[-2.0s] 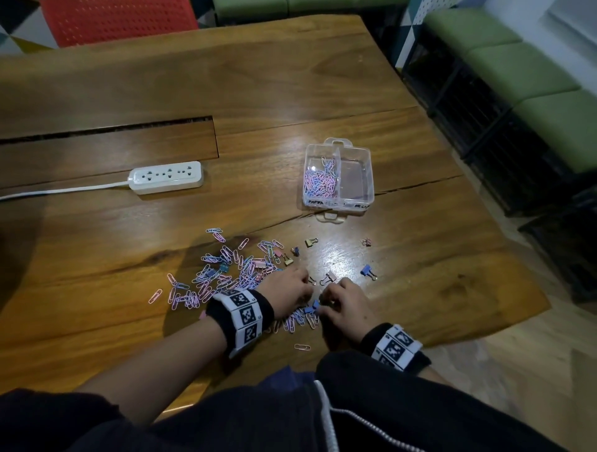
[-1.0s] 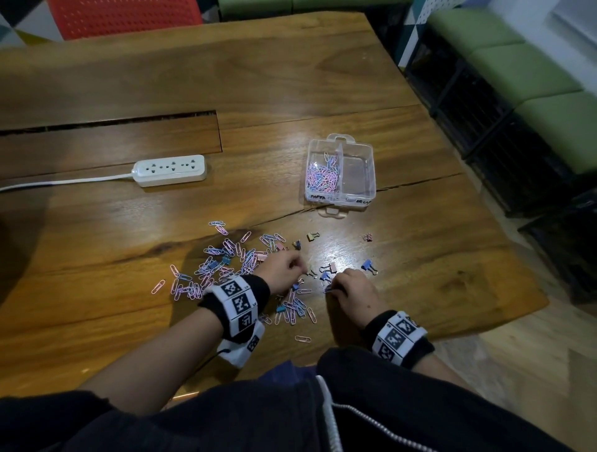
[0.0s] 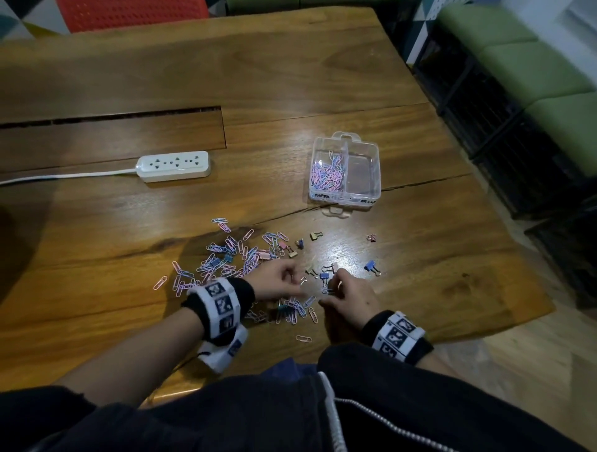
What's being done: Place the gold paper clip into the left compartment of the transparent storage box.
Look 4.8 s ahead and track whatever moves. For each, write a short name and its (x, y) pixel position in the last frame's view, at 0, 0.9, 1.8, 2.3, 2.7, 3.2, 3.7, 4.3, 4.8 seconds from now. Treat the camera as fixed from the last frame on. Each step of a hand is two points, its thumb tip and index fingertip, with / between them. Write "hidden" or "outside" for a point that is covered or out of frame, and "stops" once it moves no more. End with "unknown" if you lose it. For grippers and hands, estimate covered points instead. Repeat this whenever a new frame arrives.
bunch of pink and blue paper clips: hidden (278, 269) (272, 268) (269, 268) hidden hidden hidden hidden (267, 285)
left hand: (307, 286)/(300, 284) (283, 254)/(289, 261) (307, 290)/(297, 277) (270, 266)/(270, 259) (298, 279)/(287, 278) (296, 291)/(299, 265) (299, 283)/(288, 266) (296, 267)/(289, 276) (277, 270)/(286, 265)
right hand: (319, 297)/(331, 287) (331, 284)/(323, 284) (313, 300)/(320, 291) (320, 293)/(315, 286) (344, 276)/(342, 279) (322, 307)/(327, 296) (323, 290)/(321, 294) (305, 297)/(315, 305) (302, 311)/(303, 312)

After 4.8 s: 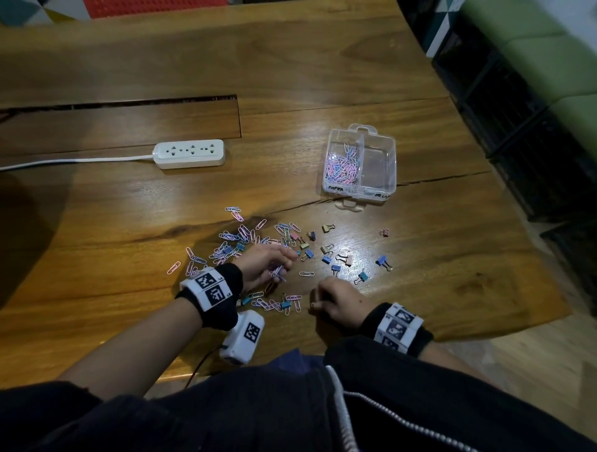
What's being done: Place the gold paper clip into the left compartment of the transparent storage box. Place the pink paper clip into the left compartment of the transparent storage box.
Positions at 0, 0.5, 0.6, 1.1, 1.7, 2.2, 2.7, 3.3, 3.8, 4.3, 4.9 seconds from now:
bunch of pink and blue paper clips: (278, 274) hidden hidden hidden (349, 152) hidden hidden hidden hidden hidden hidden
teal binder clip: (285, 305) (285, 305) (285, 305) (285, 305) (285, 305) (285, 305) (294, 286) (327, 267) stops
left hand: (288, 260)/(297, 255) (301, 308)/(301, 289) (301, 307)/(299, 295) (313, 251)/(304, 256) (350, 146)/(354, 147) (281, 264)/(288, 259) (276, 309)/(282, 282) (266, 262)/(273, 264) (241, 240)/(242, 248) (270, 294)/(267, 258) (265, 243)/(260, 256)
right hand: (311, 302)/(313, 302) (313, 262)/(310, 271) (301, 273)/(306, 272) (324, 257)/(326, 259) (353, 152)/(355, 143) (299, 272)/(302, 266) (292, 289)/(295, 282) (291, 296)/(289, 284) (273, 288)/(274, 270) (279, 279)/(277, 267) (299, 265)/(297, 257)

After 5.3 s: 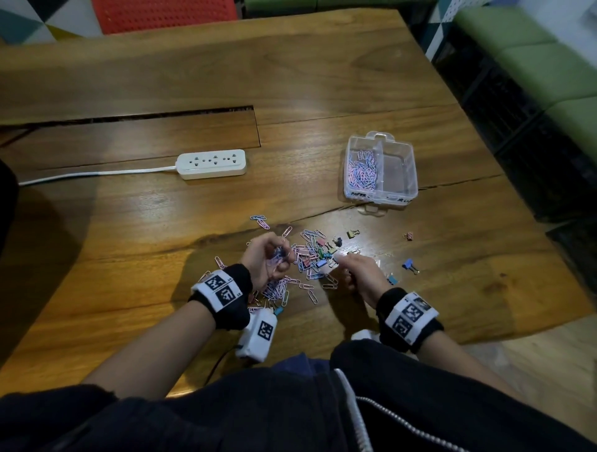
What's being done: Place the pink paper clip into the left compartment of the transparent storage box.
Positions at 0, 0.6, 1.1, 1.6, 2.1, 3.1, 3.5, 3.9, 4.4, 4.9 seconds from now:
bunch of pink and blue paper clips: (278, 256) hidden hidden (269, 271) (268, 272) (265, 275) (269, 274) (274, 273) (285, 259) (296, 245)
left hand: (284, 242)/(286, 247) (288, 281)/(275, 267) (290, 252)/(286, 258) (284, 244)/(283, 256) (311, 278)/(286, 254) (276, 263)/(277, 264) (282, 272)/(276, 274) (269, 275)/(271, 262) (297, 283)/(283, 275) (295, 274)/(284, 277)
right hand: (334, 254)/(339, 267) (320, 283)/(316, 279) (339, 262)/(332, 261) (305, 285)/(310, 279) (332, 276)/(335, 278) (320, 264)/(329, 267) (314, 302)/(314, 289) (319, 289)/(326, 290) (333, 279)/(339, 286) (321, 302)/(322, 294)

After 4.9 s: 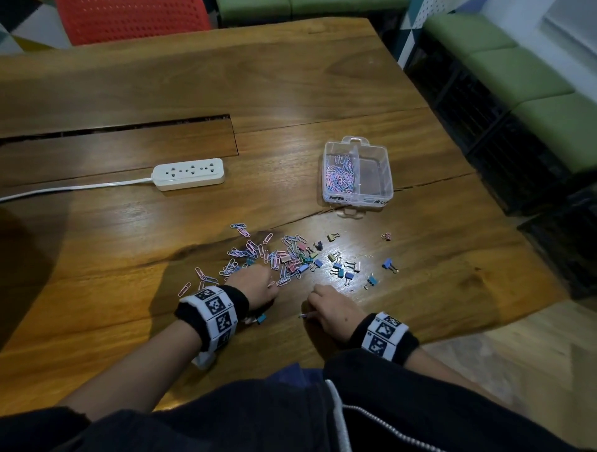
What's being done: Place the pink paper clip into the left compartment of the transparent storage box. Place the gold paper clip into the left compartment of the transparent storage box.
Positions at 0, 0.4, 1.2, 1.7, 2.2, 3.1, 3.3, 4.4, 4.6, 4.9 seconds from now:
bunch of pink and blue paper clips: (276, 251) (284, 239) (339, 166) hidden hidden hidden hidden hidden hidden hidden
bunch of pink and blue paper clips: hidden hidden hidden hidden hidden (276, 262) (273, 269) (269, 273) (265, 274) hidden
left hand: (278, 280)/(267, 284) (290, 233)/(285, 229) (337, 159)/(337, 162) (284, 264)/(301, 237) (286, 264)/(281, 249) (279, 254)/(289, 248) (280, 251)/(279, 256) (275, 263)/(278, 267) (270, 261)/(270, 254) (289, 243)/(284, 250)
right hand: (305, 307)/(306, 299) (339, 252)/(341, 259) (351, 156)/(349, 163) (315, 247)/(312, 240) (312, 258)/(313, 249) (317, 262)/(320, 258) (323, 259)/(325, 257) (311, 274)/(305, 265) (312, 276)/(305, 263) (310, 279)/(305, 266)

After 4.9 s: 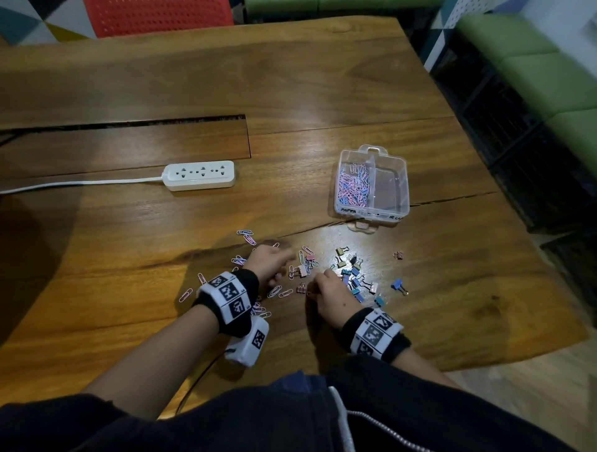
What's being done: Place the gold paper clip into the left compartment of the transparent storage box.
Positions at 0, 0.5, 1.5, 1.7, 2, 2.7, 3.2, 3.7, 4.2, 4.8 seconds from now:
gold paper clip: hidden (330, 270) (330, 273) (331, 263) (332, 248) hidden hidden hidden hidden hidden
left hand: (294, 256)/(288, 265) (306, 275)/(303, 266) (303, 271)/(289, 268) (299, 270)/(294, 273) (288, 258)/(285, 261) (306, 248)/(290, 252) (307, 255)/(304, 252) (292, 262)/(285, 270) (277, 256)/(271, 256) (282, 274)/(270, 285)
right hand: (313, 295)/(309, 280) (357, 279)/(348, 282) (332, 276)/(336, 268) (334, 273)/(335, 267) (332, 255)/(326, 245) (320, 259)/(325, 257) (319, 268)/(314, 255) (315, 273)/(315, 273) (296, 279)/(299, 284) (302, 294)/(295, 285)

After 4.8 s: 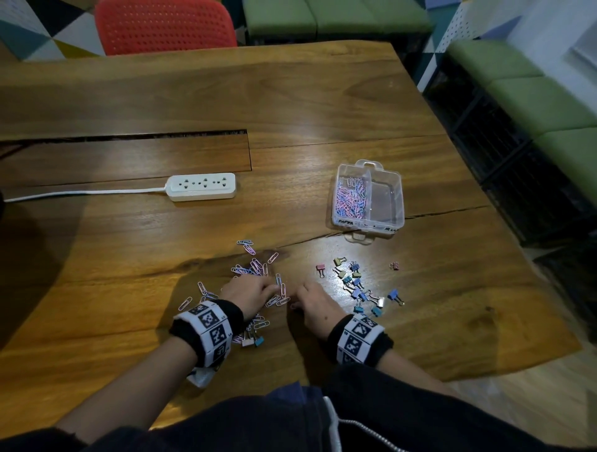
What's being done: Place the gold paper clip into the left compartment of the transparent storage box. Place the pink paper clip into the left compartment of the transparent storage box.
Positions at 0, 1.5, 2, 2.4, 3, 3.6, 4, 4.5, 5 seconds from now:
bunch of pink and blue paper clips: hidden hidden hidden (269, 258) (350, 199) hidden hidden hidden hidden
pink paper clip: (283, 301) (297, 276) hidden hidden hidden hidden hidden hidden hidden
blue binder clip: hidden hidden hidden hidden hidden (257, 286) (257, 286) (257, 286) (273, 291)
left hand: (281, 283)/(269, 293) (268, 262)/(251, 273) (266, 270)/(259, 271) (281, 244)/(275, 250) (353, 188)/(356, 191) (342, 170)/(340, 177) (248, 254)/(251, 237) (253, 289)/(262, 263) (262, 281)/(258, 280)
right hand: (300, 303)/(293, 294) (299, 275)/(289, 269) (276, 279)/(284, 272) (300, 283)/(296, 279) (387, 238)/(384, 243) (370, 197)/(365, 189) (336, 236)/(325, 227) (276, 289)/(268, 264) (271, 295)/(270, 283)

